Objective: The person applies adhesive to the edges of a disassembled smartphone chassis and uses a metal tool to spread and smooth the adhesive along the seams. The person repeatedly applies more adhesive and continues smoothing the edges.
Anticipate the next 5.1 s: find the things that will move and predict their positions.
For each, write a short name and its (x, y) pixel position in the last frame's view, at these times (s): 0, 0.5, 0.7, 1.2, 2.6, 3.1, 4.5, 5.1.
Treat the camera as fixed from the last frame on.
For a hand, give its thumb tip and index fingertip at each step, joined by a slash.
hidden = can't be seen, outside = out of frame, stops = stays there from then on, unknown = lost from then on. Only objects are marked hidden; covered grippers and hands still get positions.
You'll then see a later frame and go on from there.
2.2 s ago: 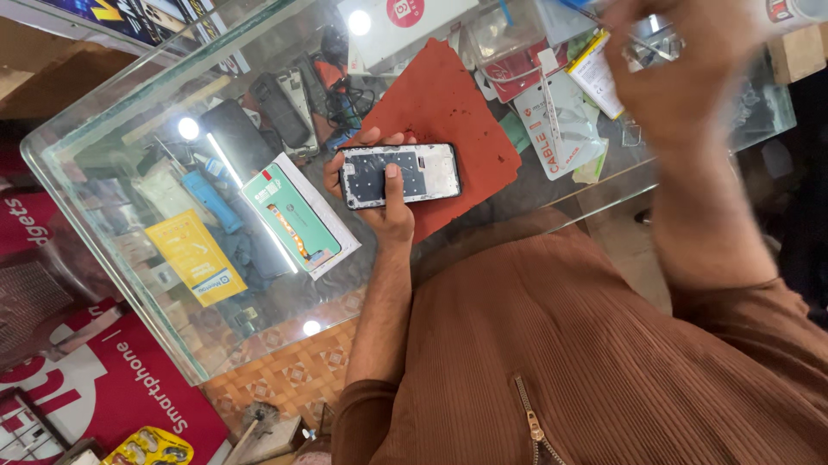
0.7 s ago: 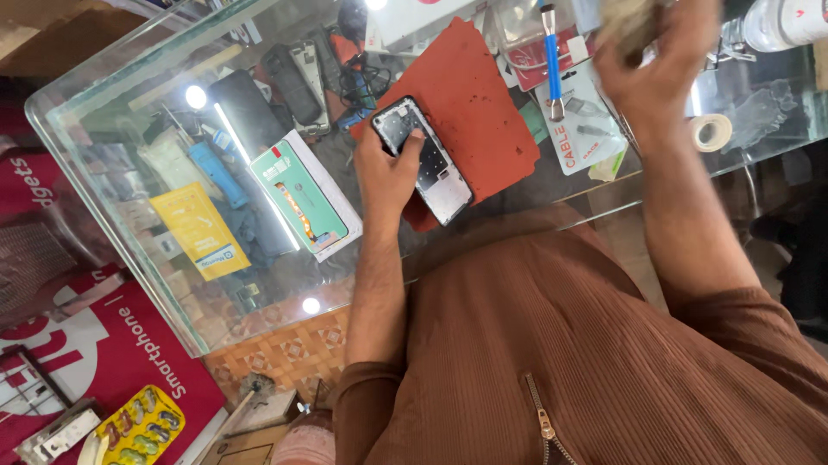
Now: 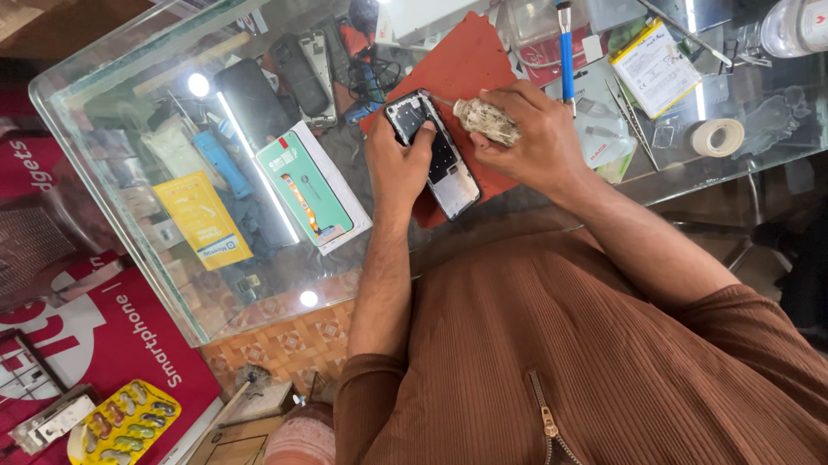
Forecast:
disassembled smartphone chassis: (432, 155) (432, 154) (433, 154) (429, 155) (423, 188) (424, 183) (408, 153) (435, 164)
small adhesive bottle with nozzle: (488, 121) (491, 123) (497, 126) (496, 116) (491, 131) (495, 130) (581, 47) (533, 15)
left hand: (426, 123)/(414, 110) (426, 124)/(414, 110) (426, 124)/(414, 109) (426, 116)/(409, 99) (421, 141)/(401, 116) (423, 136)/(406, 115) (398, 139)/(369, 117) (426, 129)/(414, 118)
right hand: (477, 137)/(485, 95) (481, 138)/(488, 98) (485, 141)/(493, 101) (483, 132)/(490, 94) (468, 160)/(478, 123) (479, 158)/(489, 123) (561, 85)/(604, 38) (564, 67)/(595, 28)

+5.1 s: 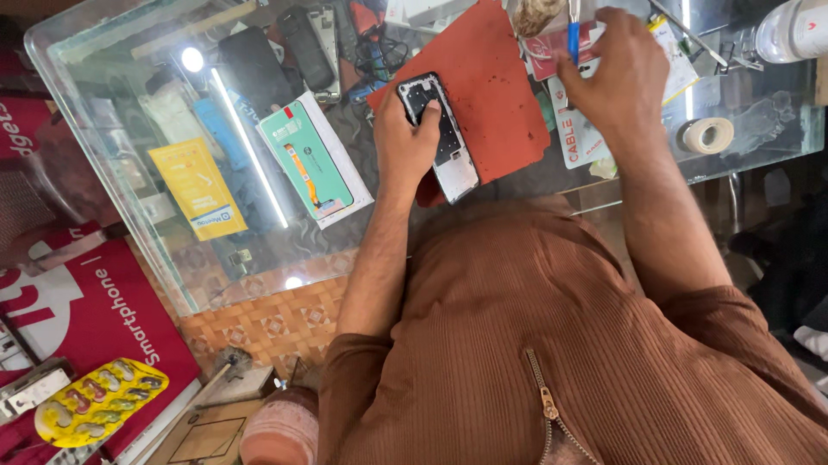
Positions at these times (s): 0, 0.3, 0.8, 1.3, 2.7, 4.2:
disassembled smartphone chassis: (439, 138) (437, 133) (438, 128) (435, 128) (435, 118) (431, 127)
blue-handled metal pry tool: (573, 36) (592, 63) (542, 111) (492, 107) (474, 65) (499, 153)
left hand: (432, 104)/(422, 92) (433, 99)/(423, 86) (432, 93)/(420, 80) (429, 94)/(419, 87) (429, 84)/(420, 75) (428, 95)/(420, 82)
right hand: (566, 52)/(598, 16) (608, 53)/(590, 29) (508, 78)/(516, 90) (510, 108)/(479, 82) (451, 59)/(452, 48) (475, 148)/(470, 132)

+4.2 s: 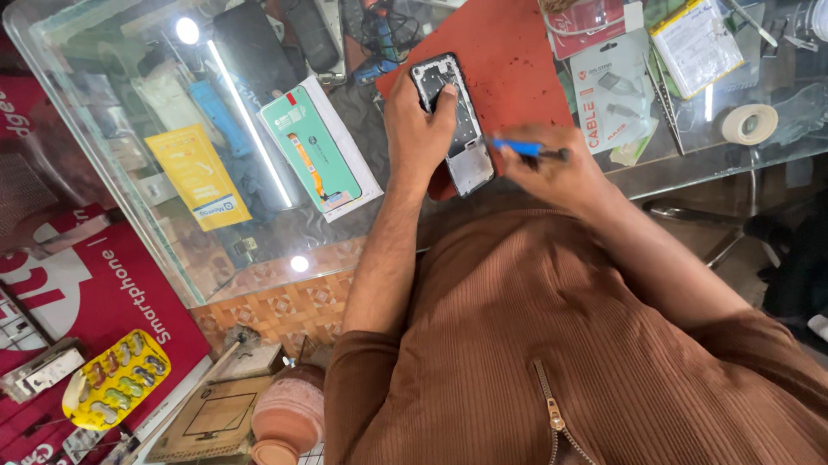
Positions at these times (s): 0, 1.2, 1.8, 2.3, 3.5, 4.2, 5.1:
disassembled smartphone chassis: (452, 124) (452, 124) (452, 124) (453, 122) (435, 109) (429, 117) (446, 154)
blue-handled metal pry tool: (524, 149) (520, 167) (486, 62) (507, 87) (561, 151) (520, 144) (531, 147)
left hand: (449, 88)/(440, 72) (448, 87)/(439, 72) (449, 87)/(436, 75) (448, 84)/(438, 71) (424, 81)/(405, 55) (417, 99)/(385, 66) (441, 144)/(404, 127)
right hand: (503, 150)/(497, 132) (503, 170)/(502, 154) (468, 67)/(468, 50) (485, 94)/(484, 80) (538, 147)/(533, 133) (497, 141)/(489, 123) (505, 141)/(501, 127)

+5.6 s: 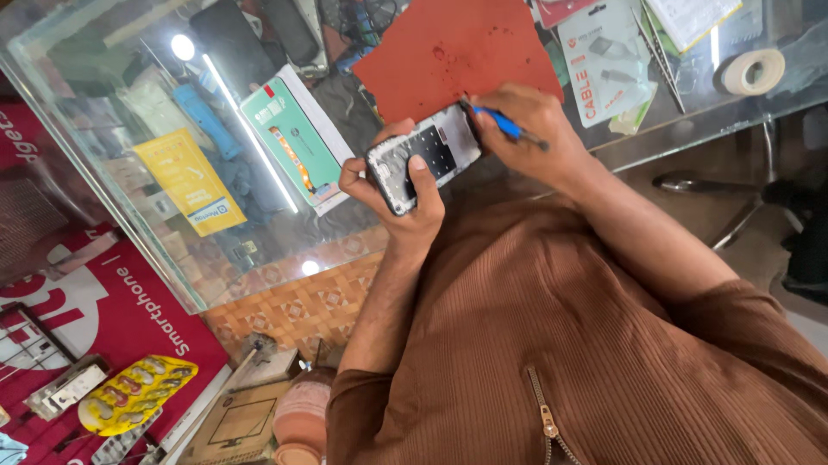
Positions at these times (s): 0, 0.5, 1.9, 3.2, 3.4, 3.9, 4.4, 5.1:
disassembled smartphone chassis: (424, 158) (424, 148) (421, 115) (423, 110) (422, 113) (418, 118) (421, 141) (426, 148)
blue-handled metal pry tool: (505, 124) (505, 130) (461, 103) (495, 134) (461, 91) (531, 167) (521, 173) (508, 169)
left hand: (420, 157)/(376, 156) (417, 150)/(373, 151) (404, 82)/(392, 67) (407, 75)/(400, 64) (406, 75)/(399, 64) (402, 80)/(391, 64) (406, 129)/(377, 98) (417, 144)/(385, 115)
right hand: (483, 121)/(478, 105) (489, 126)/(482, 105) (440, 99)/(431, 74) (483, 139)/(469, 125) (442, 94)/(433, 71) (508, 168)/(499, 147) (497, 176)/(492, 156) (493, 172)/(488, 149)

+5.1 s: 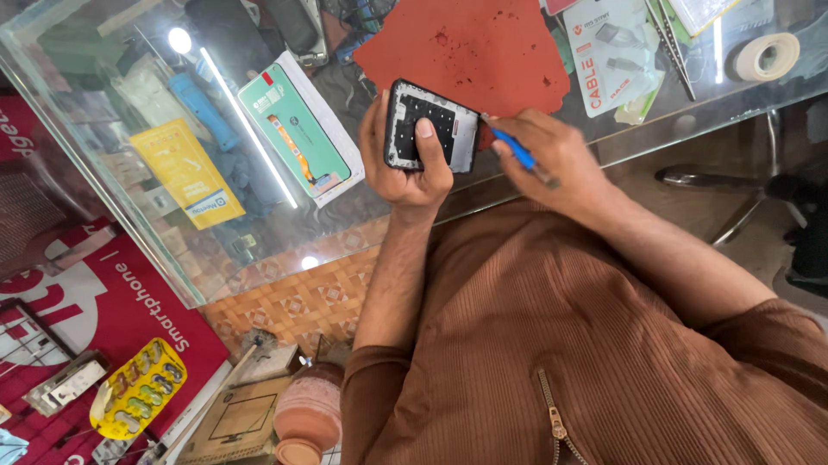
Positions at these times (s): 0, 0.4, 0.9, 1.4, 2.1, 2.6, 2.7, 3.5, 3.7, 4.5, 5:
blue-handled metal pry tool: (517, 151) (517, 185) (521, 168) (457, 71) (460, 70) (464, 69) (468, 81) (551, 180) (530, 189) (521, 197) (533, 208)
left hand: (423, 124)/(388, 92) (422, 120)/(390, 88) (423, 98)/(410, 77) (428, 96)/(421, 77) (430, 95)/(424, 73) (433, 97)/(427, 75) (431, 99)/(427, 77) (431, 103)/(424, 89) (431, 104)/(424, 86) (410, 130)/(381, 100) (413, 137)/(378, 112)
right hand: (502, 154)/(497, 130) (498, 174)/(489, 150) (503, 162)/(494, 144) (438, 73)/(427, 53) (438, 78)/(425, 55) (442, 79)/(431, 58) (454, 87)/(445, 64) (522, 169)/(510, 151) (507, 173)/(504, 160) (493, 174)/(485, 154) (503, 195)/(493, 179)

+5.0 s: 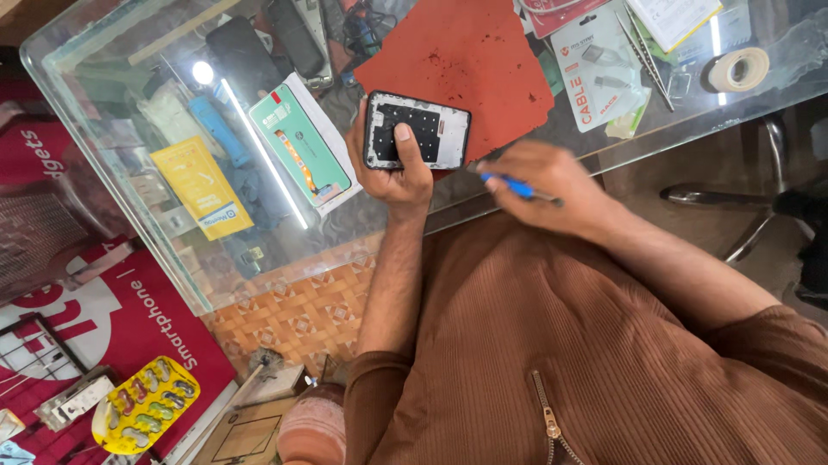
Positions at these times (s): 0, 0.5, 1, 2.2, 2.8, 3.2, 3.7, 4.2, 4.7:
disassembled smartphone chassis: (417, 132) (389, 104) (426, 115) (422, 101) (421, 102) (421, 102) (419, 105) (405, 108) (406, 107)
small adhesive bottle with nozzle: outside outside outside (503, 71) (505, 80) (508, 104) (521, 151) (533, 197) (530, 193)
blue-handled metal pry tool: (515, 186) (581, 28) (572, 19) stops
left hand: (400, 129)/(366, 105) (370, 138)/(331, 132) (432, 159)/(408, 130) (440, 151)/(392, 83) (439, 152)/(392, 87) (438, 151)/(392, 91) (434, 149)/(394, 93) (430, 150)/(384, 112) (434, 151)/(388, 113)
right hand: (494, 187)/(482, 171) (586, 69)/(565, 38) outside (497, 90)/(507, 46) (497, 100)/(506, 51) (502, 124)/(512, 78) (513, 168)/(521, 125) (526, 211)/(529, 171) (521, 209)/(526, 167)

